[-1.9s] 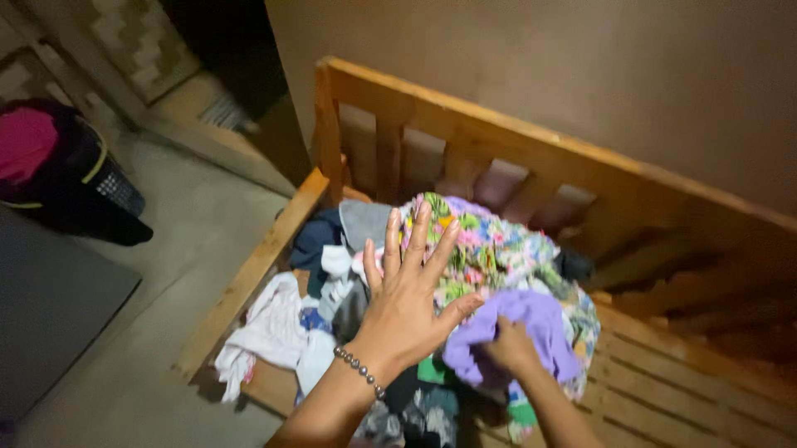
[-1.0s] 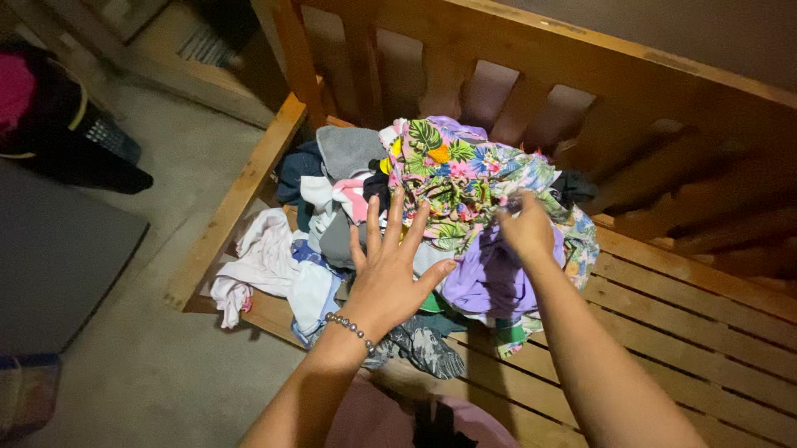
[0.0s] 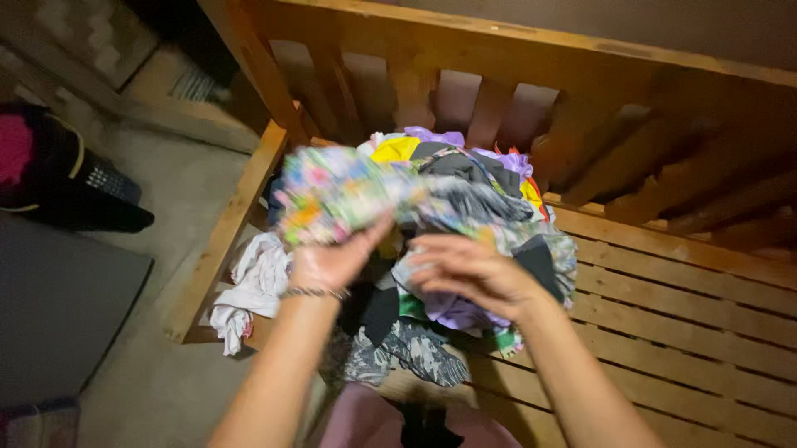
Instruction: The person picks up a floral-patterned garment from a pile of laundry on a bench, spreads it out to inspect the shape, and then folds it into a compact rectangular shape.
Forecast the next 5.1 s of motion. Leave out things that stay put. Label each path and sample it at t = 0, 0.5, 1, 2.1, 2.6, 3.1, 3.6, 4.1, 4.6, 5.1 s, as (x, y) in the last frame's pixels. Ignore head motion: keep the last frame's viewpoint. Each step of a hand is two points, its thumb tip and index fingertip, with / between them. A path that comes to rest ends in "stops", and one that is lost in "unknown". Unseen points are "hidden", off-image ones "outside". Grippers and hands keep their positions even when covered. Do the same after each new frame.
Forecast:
floral-patterned garment: (386, 197) (351, 155) (379, 189) (459, 225) (371, 243) (252, 170) (328, 120) (286, 162) (313, 194) (285, 196)
lavender garment: (461, 311) (461, 311) (434, 240) hidden hidden hidden (257, 355) outside stops
dark sock: (538, 264) (538, 264) (538, 264) (534, 329) (496, 100) (445, 211) stops
left hand: (302, 187)/(349, 170) (186, 152)/(231, 111) (274, 188)/(327, 164) (398, 238)/(442, 234) (366, 230)/(410, 222) (257, 111)/(327, 103) (267, 85)/(335, 76) (226, 47)/(294, 30) outside outside
right hand: (450, 261)/(425, 246) (527, 264)/(497, 271) (465, 193)/(452, 186) (523, 314)/(511, 316) (485, 201)/(491, 171) (406, 319)/(404, 284) (509, 133)/(530, 65) (501, 76)/(485, 76) (320, 116)/outside (356, 67)/outside

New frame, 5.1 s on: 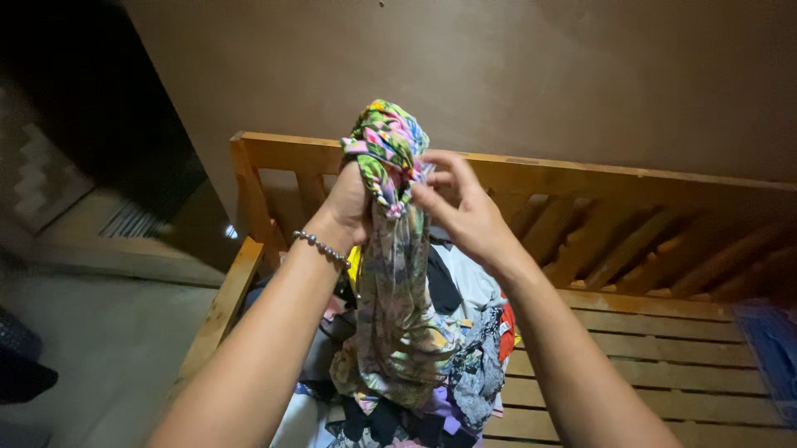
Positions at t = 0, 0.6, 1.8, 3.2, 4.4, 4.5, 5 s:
floral-patterned garment: (392, 255) (407, 237) (437, 245) (457, 259) (397, 264) (395, 263) (390, 240)
left hand: (397, 146)/(413, 157) (365, 199)/(360, 148) (377, 206)/(388, 191) (408, 176)/(413, 189) (360, 128)/(401, 133) (368, 137)/(393, 130) (339, 128)/(351, 105)
right hand: (417, 196)/(420, 167) (499, 153)/(457, 151) (545, 126)/(498, 123) (541, 127)/(490, 128) (422, 223)/(403, 190) (411, 237)/(389, 196) (447, 203)/(442, 186)

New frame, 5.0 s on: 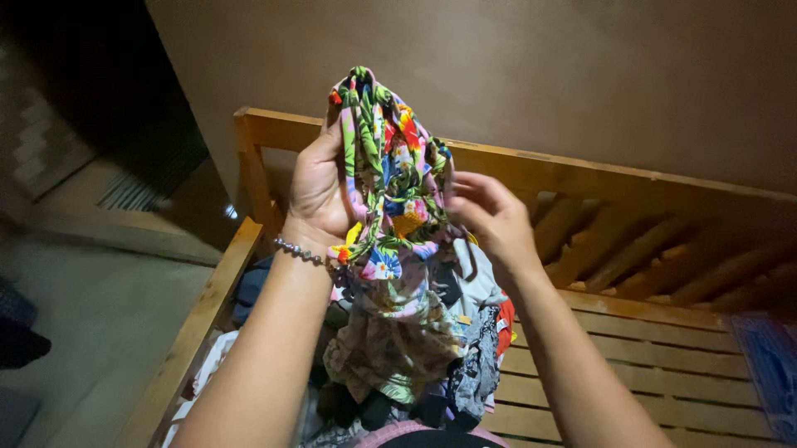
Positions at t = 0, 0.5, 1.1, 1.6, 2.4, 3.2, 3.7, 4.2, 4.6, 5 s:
floral-patterned garment: (392, 236) (425, 240) (422, 258) (405, 278) (412, 251) (381, 244) (404, 237) (429, 229) (417, 248) (433, 239)
left hand: (345, 113)/(360, 89) (351, 141)/(403, 164) (380, 165)/(410, 173) (405, 160)/(437, 177) (332, 160)/(388, 165) (317, 110)/(367, 116) (398, 183)/(407, 183) (430, 285)/(408, 290) (368, 111)/(397, 113) (425, 185)/(430, 178)
right hand: (454, 200)/(450, 181) (478, 138)/(448, 141) (527, 144)/(511, 151) (432, 222)/(423, 220) (465, 213)/(443, 202) (435, 248)/(433, 224) (484, 141)/(443, 135) (496, 126)/(465, 118) (441, 255)/(427, 253) (521, 161)/(467, 153)

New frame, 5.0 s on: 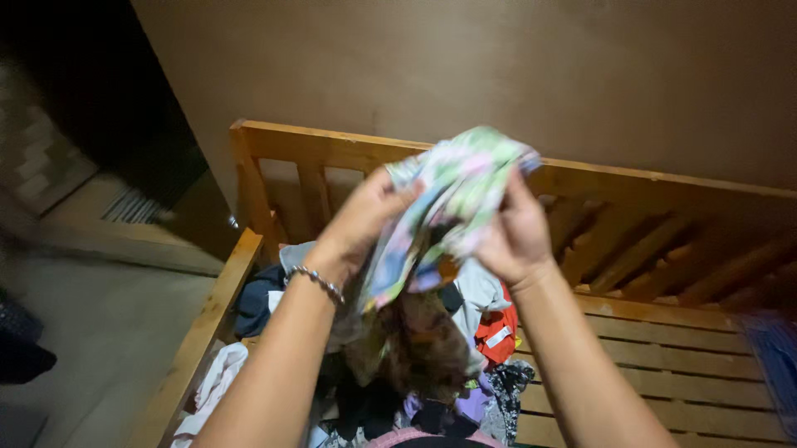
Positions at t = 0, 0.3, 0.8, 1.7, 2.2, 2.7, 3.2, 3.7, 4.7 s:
floral-patterned garment: (430, 243) (443, 239) (438, 239) (431, 273) (416, 315) (405, 267) (416, 261) (421, 232) (439, 275)
left hand: (420, 189)/(425, 182) (408, 235)/(429, 220) (350, 158)/(373, 189) (405, 137)/(449, 165) (434, 286)/(411, 262) (394, 164)/(418, 174) (405, 157)/(433, 172) (289, 125)/(309, 121) (415, 251)/(429, 232)
right hand: (514, 162)/(460, 155) (555, 119)/(492, 112) (586, 114)/(544, 126) (421, 263)/(420, 264) (452, 194)/(439, 200) (411, 291)/(399, 287) (446, 209)/(411, 215) (637, 114)/(561, 105) (531, 150)/(477, 134)

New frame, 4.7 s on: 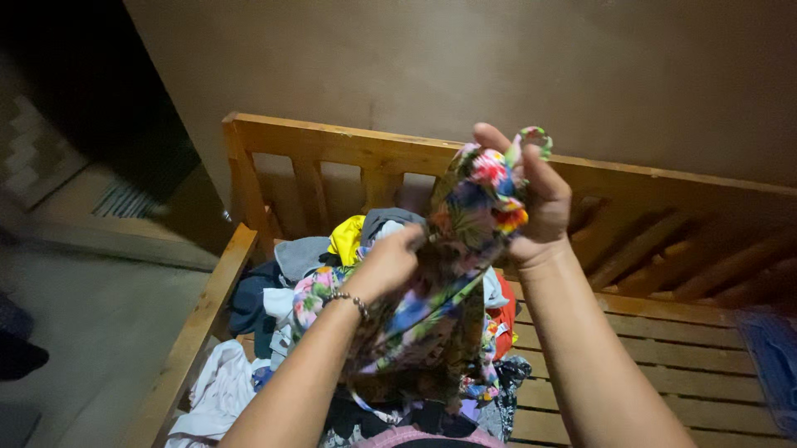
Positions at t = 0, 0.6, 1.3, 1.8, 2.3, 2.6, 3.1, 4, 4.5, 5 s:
floral-patterned garment: (436, 274) (417, 294) (416, 270) (432, 264) (418, 281) (419, 262) (422, 255) (417, 259) (411, 261) (411, 268)
left hand: (412, 248)/(426, 229) (414, 184)/(432, 162) (359, 196)/(352, 190) (440, 216)/(433, 189) (419, 178)/(415, 162) (393, 172)/(379, 154) (384, 164)/(363, 182) (380, 118)/(393, 118) (368, 134)/(375, 124) (329, 162)/(345, 120)
right hand: (532, 148)/(477, 130) (444, 220)/(437, 179) (551, 148)/(552, 132) (502, 151)/(481, 139) (426, 249)/(422, 219) (506, 180)/(493, 167) (575, 146)/(572, 129) (485, 161)/(487, 153) (500, 184)/(488, 159) (504, 182)/(504, 147)

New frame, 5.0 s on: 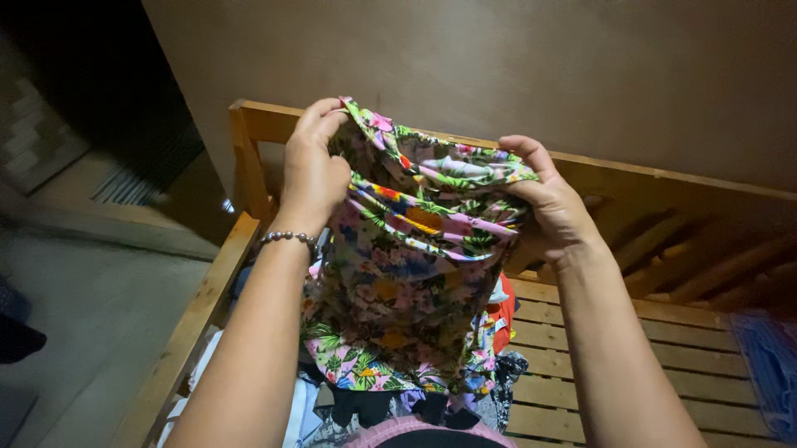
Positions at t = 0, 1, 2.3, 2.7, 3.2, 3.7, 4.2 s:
floral-patterned garment: (411, 261) (395, 280) (408, 263) (416, 255) (414, 256) (417, 263) (405, 263)
left hand: (331, 155)/(348, 114) (381, 158)/(400, 127) (354, 172)/(371, 113) (355, 165)/(369, 102) (366, 169)/(383, 112) (406, 182)/(404, 149) (390, 149)/(400, 141)
right hand: (503, 179)/(504, 144) (457, 194)/(445, 185) (475, 207)/(481, 175) (477, 216)/(501, 184) (462, 216)/(477, 201) (524, 117)/(481, 124) (484, 154)/(481, 147)

